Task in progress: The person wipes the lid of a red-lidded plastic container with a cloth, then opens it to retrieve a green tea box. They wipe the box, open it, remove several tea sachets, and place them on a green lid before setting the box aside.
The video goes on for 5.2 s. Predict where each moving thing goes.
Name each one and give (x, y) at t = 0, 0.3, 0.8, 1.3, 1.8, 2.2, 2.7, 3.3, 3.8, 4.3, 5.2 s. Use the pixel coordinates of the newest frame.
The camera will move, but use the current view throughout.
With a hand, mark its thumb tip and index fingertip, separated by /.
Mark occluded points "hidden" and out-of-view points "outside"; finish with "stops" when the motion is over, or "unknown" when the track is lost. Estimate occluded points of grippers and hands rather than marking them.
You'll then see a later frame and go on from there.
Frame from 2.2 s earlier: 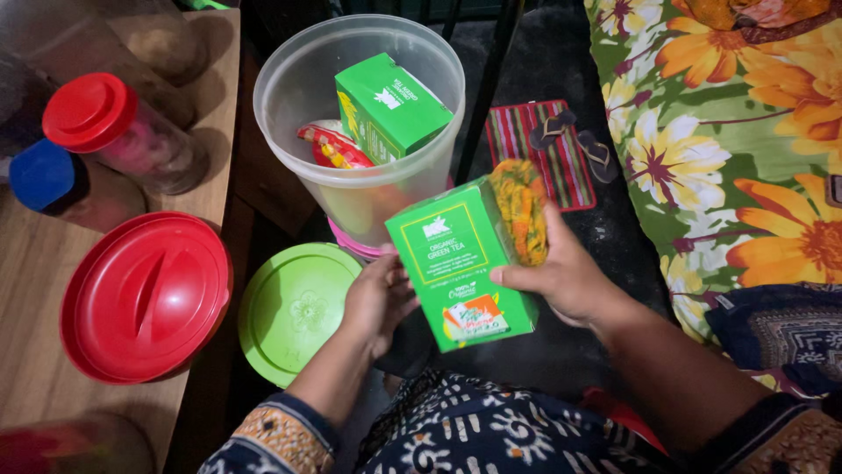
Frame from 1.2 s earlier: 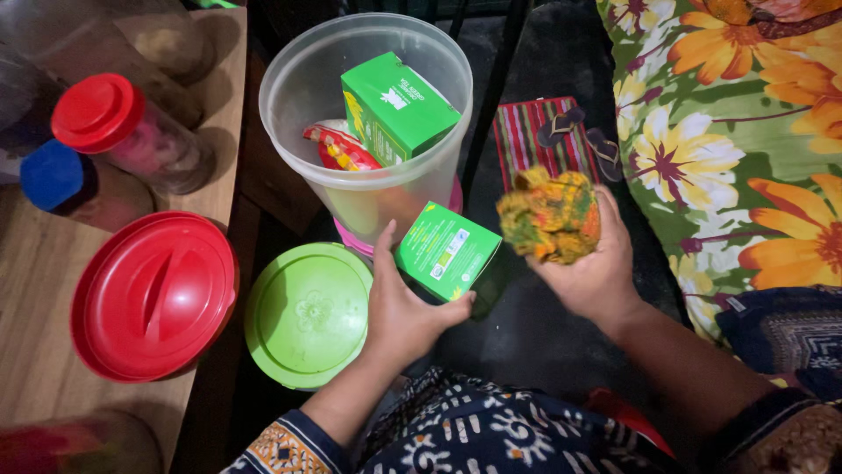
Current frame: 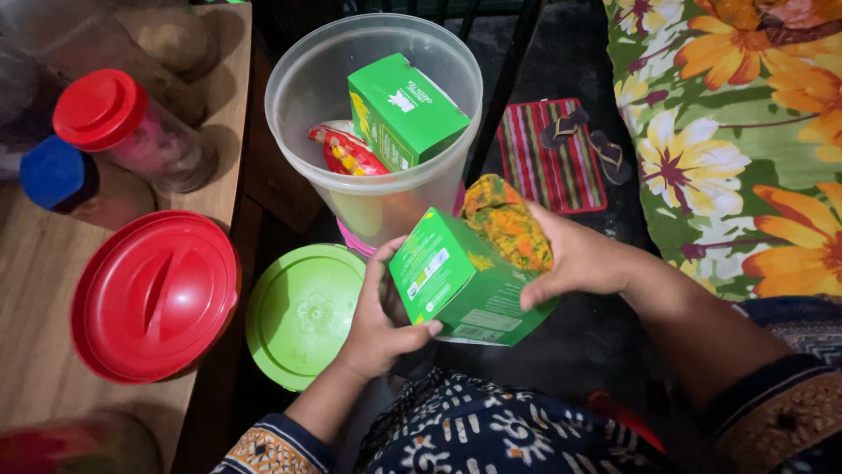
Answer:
green tea box: (467, 280) (467, 284) (464, 283) (456, 276) (485, 255) (462, 269) (448, 264) (452, 280) (464, 293) (436, 289) (418, 295)
orange and green patterned cloth: (508, 224) (508, 231) (486, 244) (465, 247) (449, 263) (523, 205) (486, 262) (450, 251) (524, 227) (494, 209) (484, 249)
left hand: (437, 327)/(411, 238) (430, 336)/(409, 241) (430, 297)/(411, 263) (439, 303)/(425, 266) (441, 301)/(429, 261) (432, 304)/(425, 273) (426, 300)/(421, 279) (471, 332)/(415, 259) (403, 310)/(429, 290) (371, 304)/(411, 295) (351, 310)/(427, 318)
right hand: (525, 299)/(500, 199) (525, 315)/(488, 207) (513, 318)/(480, 219) (473, 292)/(463, 261) (457, 310)/(430, 278) (527, 236)/(516, 204) (502, 305)/(482, 286) (458, 285)/(455, 257) (551, 202)/(508, 207) (474, 234)/(481, 214) (465, 292)/(455, 234)

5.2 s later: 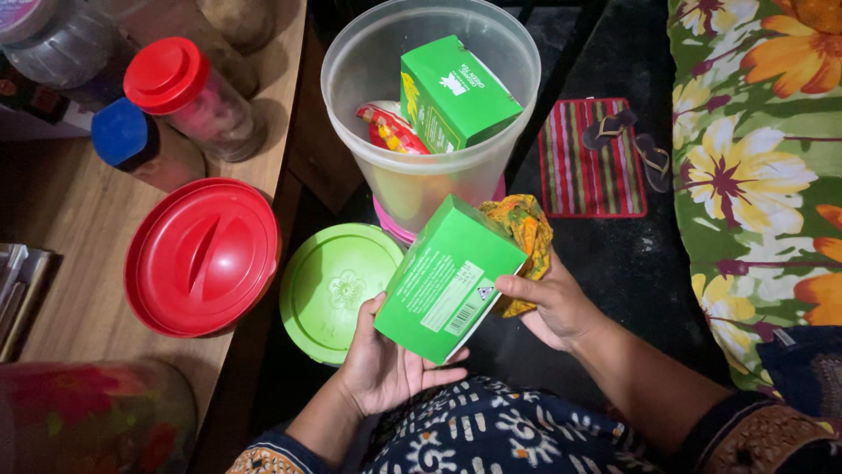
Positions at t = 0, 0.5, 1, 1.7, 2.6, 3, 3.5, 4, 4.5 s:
green tea box: (450, 279) (463, 278) (466, 259) (471, 257) (454, 264) (469, 264) (468, 245) (471, 244) (460, 254)
orange and green patterned cloth: (524, 241) (537, 245) (536, 251) (535, 261) (544, 260) (549, 257) (564, 245) (567, 242) (554, 250)
left hand: (381, 286)/(455, 304) (391, 270)/(372, 249) (475, 309)/(427, 230) (469, 304)/(427, 224) (391, 253)/(383, 209) (447, 327)/(422, 237) (367, 240)/(363, 229) (353, 229)/(346, 217) (339, 206)/(328, 200)
right hand: (500, 282)/(494, 223) (509, 269)/(517, 231) (506, 261)/(514, 232) (511, 270)/(520, 236) (522, 263)/(525, 238) (522, 257)/(533, 232) (534, 258)/(544, 218) (535, 264)/(548, 216) (527, 263)/(528, 225)

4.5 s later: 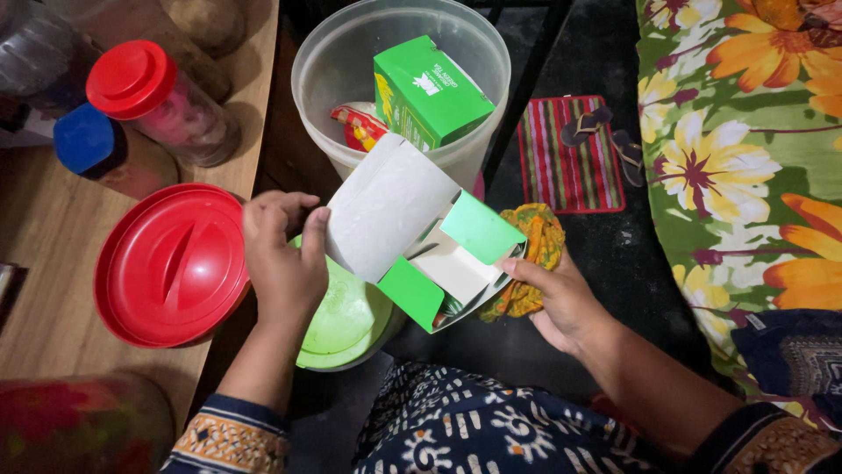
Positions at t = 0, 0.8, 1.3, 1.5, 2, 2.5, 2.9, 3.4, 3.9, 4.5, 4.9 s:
green tea box: (443, 257) (442, 250) (439, 249) (440, 252) (437, 254) (435, 254) (438, 250) (437, 250) (441, 250) (446, 246) (461, 256)
bunch of green tea sachets: hidden (432, 277) (432, 274) (435, 285) (443, 291) (447, 293) (451, 288) (443, 280) (437, 288) (437, 269) (411, 274)
left hand: (320, 214)/(309, 208) (402, 305)/(395, 292) (400, 316)/(402, 272) (398, 328)/(417, 277) (396, 336)/(428, 260) (427, 329)/(431, 259) (427, 325)/(439, 252) (442, 318)/(437, 265) (431, 294)/(435, 289) (409, 281)/(419, 275) (374, 247)/(375, 248)
right hand: (509, 264)/(510, 226) (514, 256)/(519, 219) (515, 255)/(520, 222) (511, 260)/(512, 225) (503, 270)/(502, 234) (494, 273)/(504, 235) (496, 277)/(506, 231) (496, 275)/(511, 229) (495, 266)/(504, 232) (497, 260)/(513, 233) (502, 262)/(519, 240)

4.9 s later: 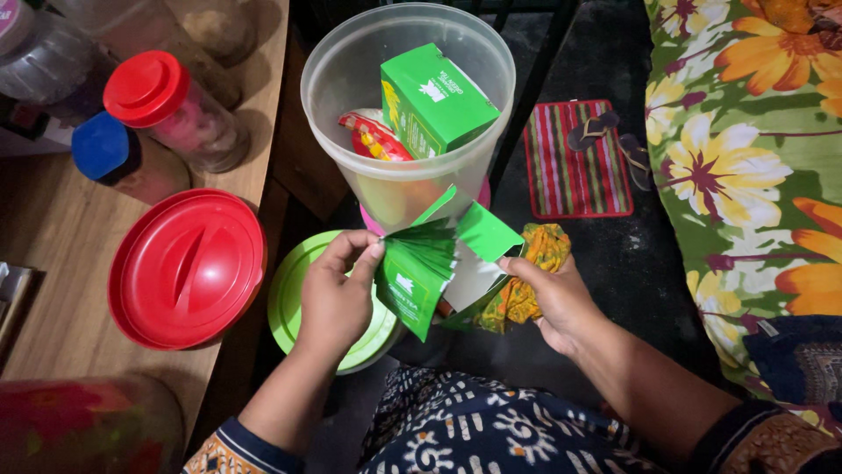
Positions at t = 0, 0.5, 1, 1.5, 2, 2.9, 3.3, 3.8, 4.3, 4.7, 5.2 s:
green tea box: (466, 257) (457, 263) (452, 262) (468, 259) (485, 248) (481, 246) (479, 247) (475, 249) (466, 271) (471, 275) (483, 267)
orange and green patterned cloth: (534, 266) (531, 269) (529, 272) (543, 269) (553, 264) (552, 262) (549, 263) (544, 264) (541, 256) (544, 255) (548, 260)
bunch of green tea sachets: (416, 274) (357, 257) (340, 262) (341, 265) (358, 278) (351, 281) (348, 291) stops
left hand: (379, 247)/(381, 248) (321, 242)/(342, 240) (318, 258)/(327, 255) (321, 259)/(331, 255) (337, 273)/(351, 269) (321, 291)/(333, 282) (320, 291)/(325, 293) (330, 287)/(300, 289) (403, 268)/(410, 244) (405, 267)/(416, 242) (430, 296)/(409, 251)
right hand: (506, 263)/(523, 241) (503, 265)/(520, 242) (505, 266)/(522, 247) (520, 261)/(529, 242) (538, 248)/(539, 235) (533, 250)/(533, 233) (530, 250)/(533, 233) (526, 252)/(532, 233) (519, 265)/(514, 234) (527, 268)/(521, 231) (532, 261)/(524, 235)

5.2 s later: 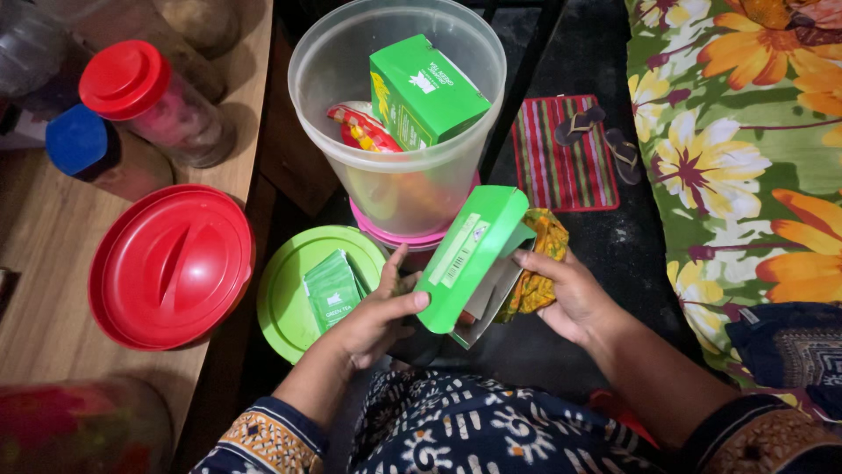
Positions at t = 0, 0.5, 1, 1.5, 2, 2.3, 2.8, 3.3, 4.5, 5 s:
green tea box: (475, 263) (474, 256) (476, 241) (470, 238) (469, 266) (479, 224) (464, 262) (491, 276) (464, 272) (490, 273)
orange and green patterned cloth: (539, 255) (542, 256) (537, 266) (536, 270) (653, 206) (478, 254) (601, 206) (526, 206) (547, 253) (570, 261)
left hand: (422, 293)/(401, 248) (393, 270)/(397, 249) (440, 286)/(392, 249) (428, 276)/(383, 247) (448, 301)/(370, 228) (464, 281)/(412, 228) (457, 297)/(404, 239) (478, 331)/(443, 248) (411, 257)/(446, 271) (435, 292)/(415, 241)
right hand: (523, 257)/(515, 231) (531, 247)/(516, 229) (536, 238)/(516, 225) (558, 231)/(532, 222) (666, 185)/(696, 158) (477, 307)/(475, 274) (590, 219)/(601, 190) (529, 237)/(529, 203) (536, 315)/(538, 217) (554, 293)/(549, 217)

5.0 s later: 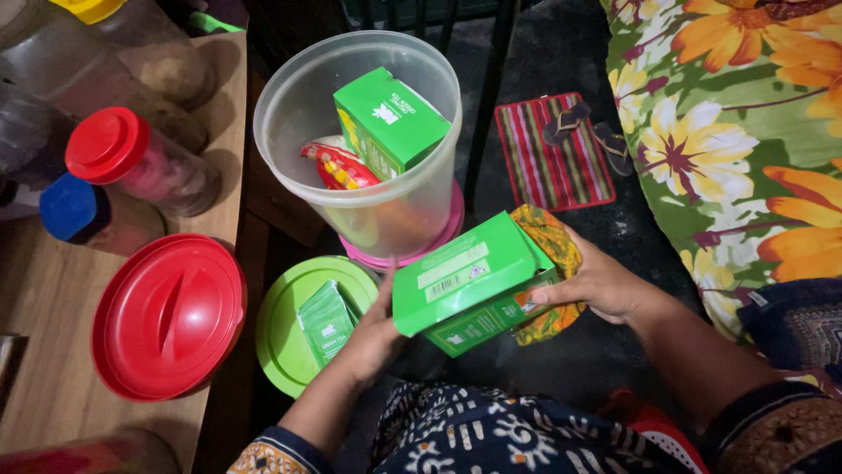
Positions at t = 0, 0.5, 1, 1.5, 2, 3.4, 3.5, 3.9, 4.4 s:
green tea box: (474, 284) (473, 287) (502, 269) (503, 287) (461, 295) (470, 286) (477, 290) (484, 245) (497, 245)
orange and green patterned cloth: (550, 263) (555, 261) (575, 250) (555, 247) (571, 233) (525, 221) (521, 217) (556, 217) (560, 224)
left hand: (421, 309)/(399, 261) (385, 266)/(404, 277) (486, 355)/(436, 240) (495, 346)/(453, 236) (455, 307)/(446, 262) (447, 310)/(450, 263) (443, 310)/(467, 278) (414, 273)/(355, 216) (445, 282)/(459, 255)
right hand: (536, 297)/(526, 222) (546, 314)/(530, 225) (554, 282)/(552, 210) (535, 287)/(533, 217) (584, 201)/(561, 192) (519, 252)/(499, 221) (528, 234)/(492, 228) (552, 239)/(516, 231) (556, 250)/(515, 244)

